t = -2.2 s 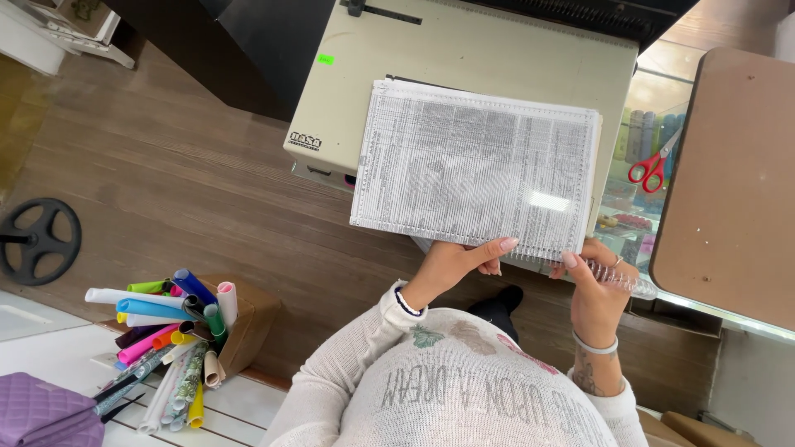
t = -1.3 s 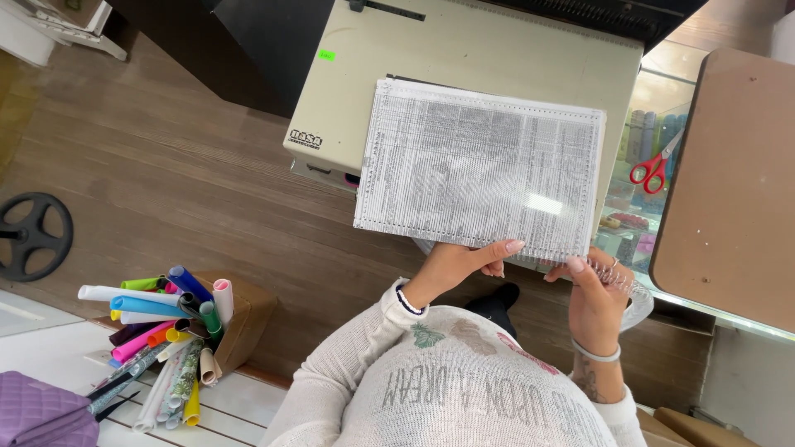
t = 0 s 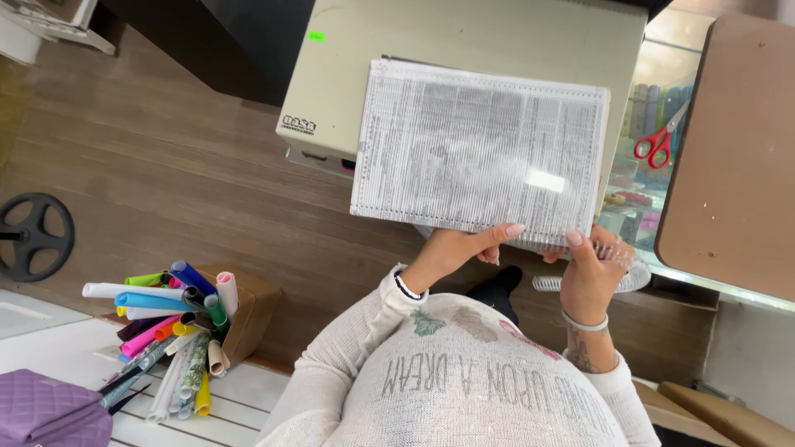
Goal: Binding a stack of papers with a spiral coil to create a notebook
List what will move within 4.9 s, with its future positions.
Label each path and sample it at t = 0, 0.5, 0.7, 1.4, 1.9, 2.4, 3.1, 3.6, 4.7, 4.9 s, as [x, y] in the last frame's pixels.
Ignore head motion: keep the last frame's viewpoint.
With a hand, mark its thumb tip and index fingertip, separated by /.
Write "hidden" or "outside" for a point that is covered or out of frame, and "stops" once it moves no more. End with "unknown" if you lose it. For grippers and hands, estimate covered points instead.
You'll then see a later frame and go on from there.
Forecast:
punched paper stack with clear and black covers: [481, 153] [480, 150] [478, 151] [477, 151] [471, 148] [472, 151] [474, 151] [468, 150] [472, 151] [460, 150]
clear plastic spiral coil: [606, 252] [573, 250] [568, 247] [566, 244] [563, 241] [565, 244] [565, 242] [558, 246] [566, 243] [553, 247]
left hand: [513, 231]/[493, 259] [510, 225]/[493, 253] [473, 208]/[482, 247] [504, 246]/[487, 230] [492, 226]/[492, 229] [463, 204]/[476, 223] [502, 234]/[488, 238] [483, 219]/[471, 250] [481, 225]/[461, 254] [472, 225]/[462, 241]
right hand: [566, 230]/[566, 245] [479, 238]/[501, 224] [491, 232]/[504, 229] [514, 219]/[503, 241] [480, 237]/[492, 233] [477, 228]/[490, 243] [497, 222]/[493, 241] [476, 238]/[488, 236] [476, 241]/[487, 234] [453, 239]/[477, 216]

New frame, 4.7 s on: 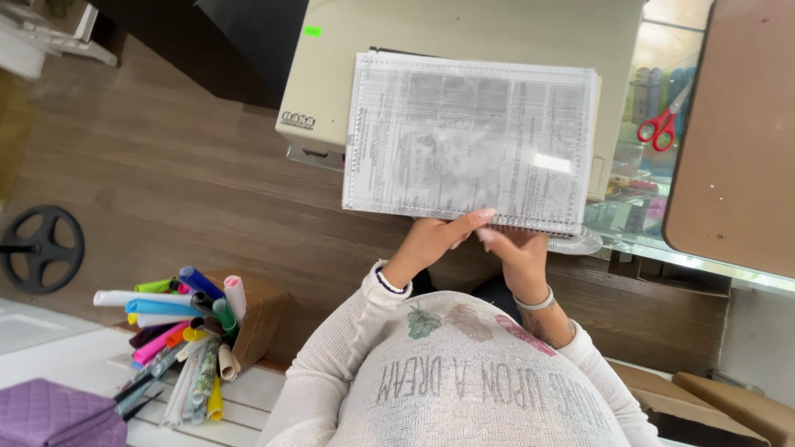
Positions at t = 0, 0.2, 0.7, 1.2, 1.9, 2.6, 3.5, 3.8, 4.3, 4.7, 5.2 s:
punched paper stack with clear and black covers: [471, 143] [459, 143] [450, 141] [447, 145] [450, 147] [466, 142] [472, 148] [479, 153] [483, 148] [490, 152] [514, 184]
clear plastic spiral coil: [570, 231] [557, 235] [541, 233] [542, 236] [537, 226] [577, 223] [592, 241] [589, 243] [580, 248] [580, 243] [626, 267]
left hand: [483, 217]/[464, 246] [474, 218]/[466, 234] [457, 218]/[447, 235] [454, 213]/[447, 221] [449, 214]/[448, 216] [482, 234]/[469, 223] [495, 216]/[486, 239] [501, 223]/[494, 224] [497, 213]/[498, 227] [456, 206]/[456, 210] [431, 207]/[421, 168]
right hand: [480, 234]/[490, 226] [456, 233]/[480, 208] [449, 207]/[467, 233] [447, 215]/[462, 226] [457, 219]/[468, 224] [476, 205]/[492, 215] [546, 239]/[555, 223] [557, 222]/[559, 226] [496, 230]/[507, 228] [520, 226]/[526, 243] [545, 265]/[545, 257]

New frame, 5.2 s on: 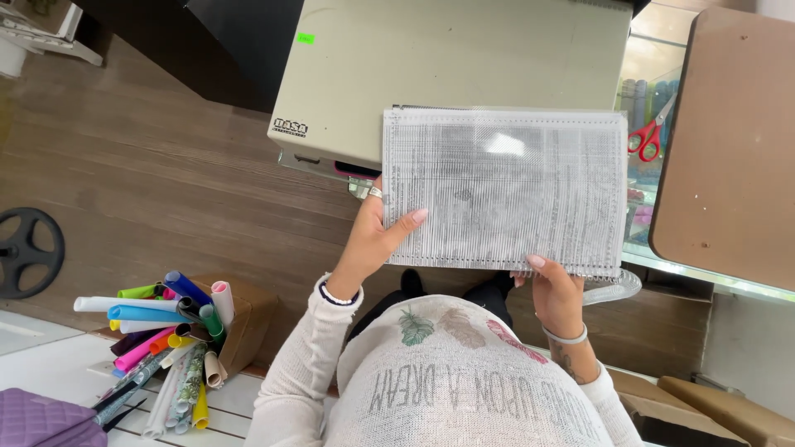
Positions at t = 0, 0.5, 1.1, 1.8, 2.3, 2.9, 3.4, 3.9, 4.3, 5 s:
punched paper stack with clear and black covers: [503, 190] [516, 167] [574, 71] [573, 76] [542, 61] [564, 91] [559, 96] [521, 123] [519, 154] [473, 162]
clear plastic spiral coil: [611, 273] [629, 257] [760, 104] [718, 45] [696, 13] [771, 12] [772, 19] [725, 72] [613, 92] [434, 280]
left hand: [421, 212]/[411, 173] [370, 187]/[380, 127] [483, 44]/[453, 48] [453, 16]/[448, 14] [462, 37]/outside [465, 47]/[448, 53] [454, 55]/outside [584, 98]/[583, 41] [578, 142]/[597, 85] [427, 394]/[419, 384]
right hand: [533, 270]/[533, 262] [581, 233]/[563, 229] outside/[708, 140] unknown

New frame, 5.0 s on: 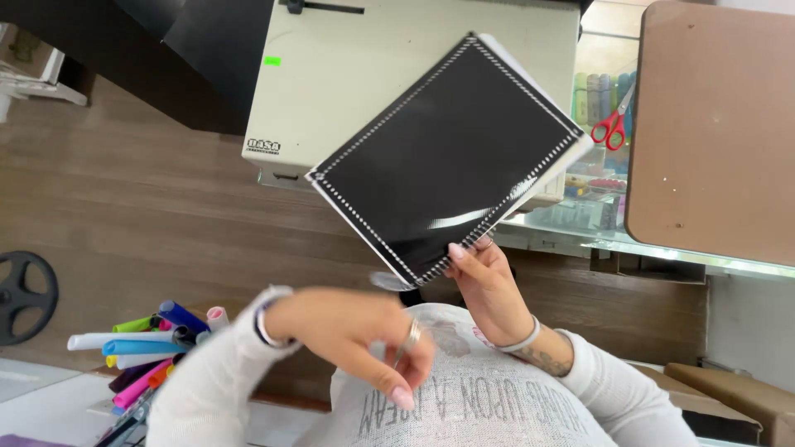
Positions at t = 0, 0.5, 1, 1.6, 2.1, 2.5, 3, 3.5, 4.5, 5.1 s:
punched paper stack with clear and black covers: [448, 159] [439, 161] [436, 170] [462, 110] [452, 113] [472, 132] [457, 137] [458, 143] [470, 133] [465, 136]
clear plastic spiral coil: [422, 278] [356, 254] [334, 237] [293, 207] [296, 217] [315, 213] [346, 225] [360, 229] [382, 232] [379, 224]
left hand: [419, 387]/[413, 380] [379, 234]/[384, 219] [351, 208]/[353, 200] [346, 176]/[337, 183] [348, 180]/[325, 173] [369, 181]/[330, 162] [398, 202]/[398, 221] [406, 212]/[403, 225] [395, 234]/[378, 215] [442, 204]/[445, 215]
right hand: [452, 249]/[466, 245] [423, 281]/[433, 250] [577, 212]/[549, 216] [548, 116]/[591, 78] [533, 113]/[564, 80] [543, 103]/[554, 85] [545, 124]/[592, 96] [434, 222]/[436, 232] [471, 199]/[470, 221] [461, 204]/[461, 216]

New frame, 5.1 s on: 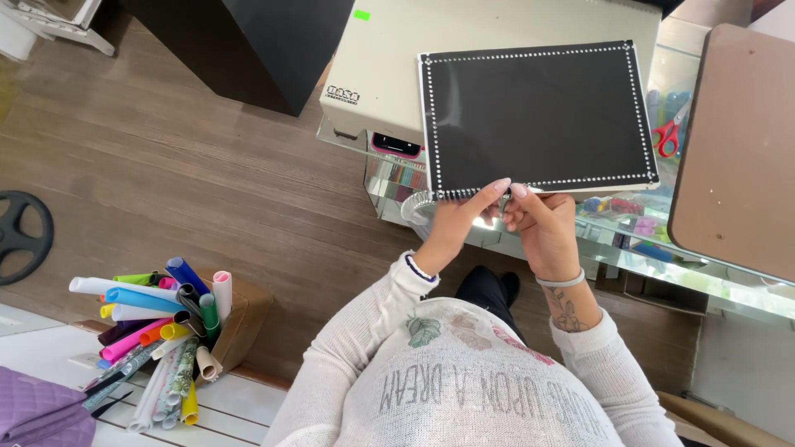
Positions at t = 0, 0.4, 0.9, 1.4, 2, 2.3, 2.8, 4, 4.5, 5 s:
punched paper stack with clear and black covers: [537, 119] [528, 125] [526, 126] [521, 120] [520, 121] [518, 122] [521, 125] [524, 130] stops
clear plastic spiral coil: [434, 196] [416, 192] [419, 192] [411, 187] [405, 186] [406, 186] [399, 189] [401, 187] [388, 185] [393, 184]
left hand: [505, 182]/[502, 195] [488, 185]/[492, 195] [502, 191]/[494, 177] [497, 196]/[486, 195] [463, 185]/[454, 182] [442, 179]/[446, 191] [400, 180]/[407, 177] [423, 182]/[410, 166] [430, 177]/[412, 169] [407, 170]/[406, 164]
right hand: [517, 188]/[514, 200] [549, 182]/[524, 205] [543, 189]/[520, 212] [478, 191]/[477, 209] [480, 181]/[480, 216] [475, 186]/[477, 203] [478, 195]/[487, 189] [479, 205]/[506, 175] [464, 186]/[468, 191] [464, 198]/[482, 163]

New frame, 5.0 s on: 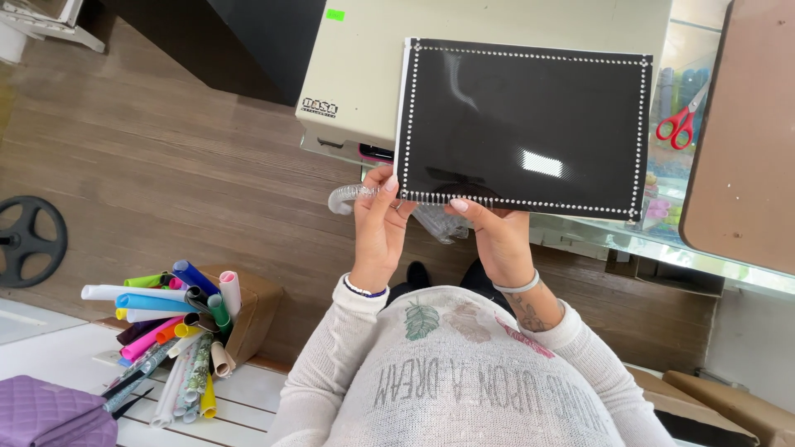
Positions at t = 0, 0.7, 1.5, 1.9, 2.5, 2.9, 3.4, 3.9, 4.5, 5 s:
clear plastic spiral coil: [381, 192] [389, 196] [391, 198] [386, 199] [387, 198] [400, 191] [366, 180] [387, 179] [387, 180] [379, 181]
left hand: [394, 179]/[394, 170] [401, 192]/[382, 182] [415, 202]/[390, 176] [415, 197]/[395, 182] [408, 188]/[401, 181] [404, 181]/[403, 179] [403, 194]/[397, 171] [392, 179]/[389, 179] [395, 175]/[390, 169] [400, 182]/[392, 172]
right hand: [456, 204]/[475, 165] [416, 195]/[418, 190] [426, 185]/[429, 170] [423, 176]/[433, 172] [410, 188]/[424, 188] [405, 178]/[424, 166] [398, 169]/[426, 154] [402, 162]/[409, 167] [400, 171]/[417, 164] [405, 172]/[425, 157]

